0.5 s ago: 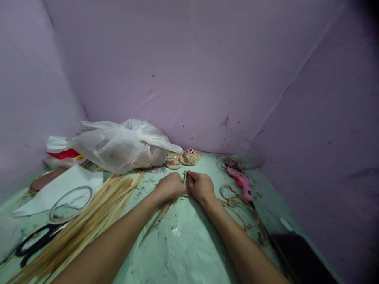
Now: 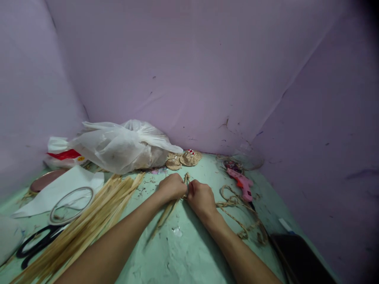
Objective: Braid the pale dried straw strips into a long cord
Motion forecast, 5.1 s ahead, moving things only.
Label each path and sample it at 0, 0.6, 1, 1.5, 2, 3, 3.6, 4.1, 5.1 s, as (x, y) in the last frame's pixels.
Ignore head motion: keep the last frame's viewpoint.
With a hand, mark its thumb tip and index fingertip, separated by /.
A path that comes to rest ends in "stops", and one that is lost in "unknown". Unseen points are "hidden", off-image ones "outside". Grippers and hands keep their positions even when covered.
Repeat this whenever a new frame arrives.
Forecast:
braided straw cord with loose ends: (187, 183) (190, 184) (194, 187) (190, 179) (189, 184) stops
left hand: (181, 189)/(180, 192) (181, 190)/(179, 188) (180, 190)/(180, 189) (182, 189)/(181, 187) (187, 188)/(184, 188) (186, 190)/(183, 196) (186, 186)/(186, 190) (187, 184)/(186, 186) (186, 187)/(187, 190)
right hand: (191, 187)/(190, 190) (182, 213)/(189, 196) (231, 220)/(220, 211) (205, 174)/(198, 164) (187, 197)/(184, 190) (188, 190)/(187, 189) (186, 190)/(186, 188) (185, 191)/(188, 187) (190, 189)/(189, 189)

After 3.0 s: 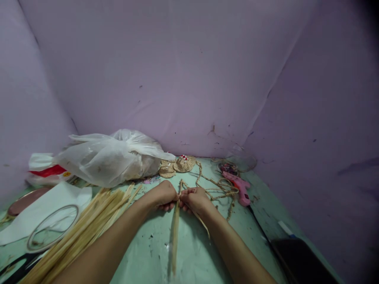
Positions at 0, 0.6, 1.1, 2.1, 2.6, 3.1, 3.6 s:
left hand: (179, 200)/(176, 207) (180, 195)/(179, 200) (180, 193)/(179, 196) (179, 197)/(181, 200) (181, 196)/(180, 198) (181, 197)/(178, 198) (184, 196)/(177, 196)
right hand: (181, 199)/(180, 199) (179, 199)/(179, 198) (177, 200)/(181, 196) (184, 198)/(184, 198) (182, 198)/(185, 198) (184, 205)/(179, 203) (187, 191)/(184, 197)

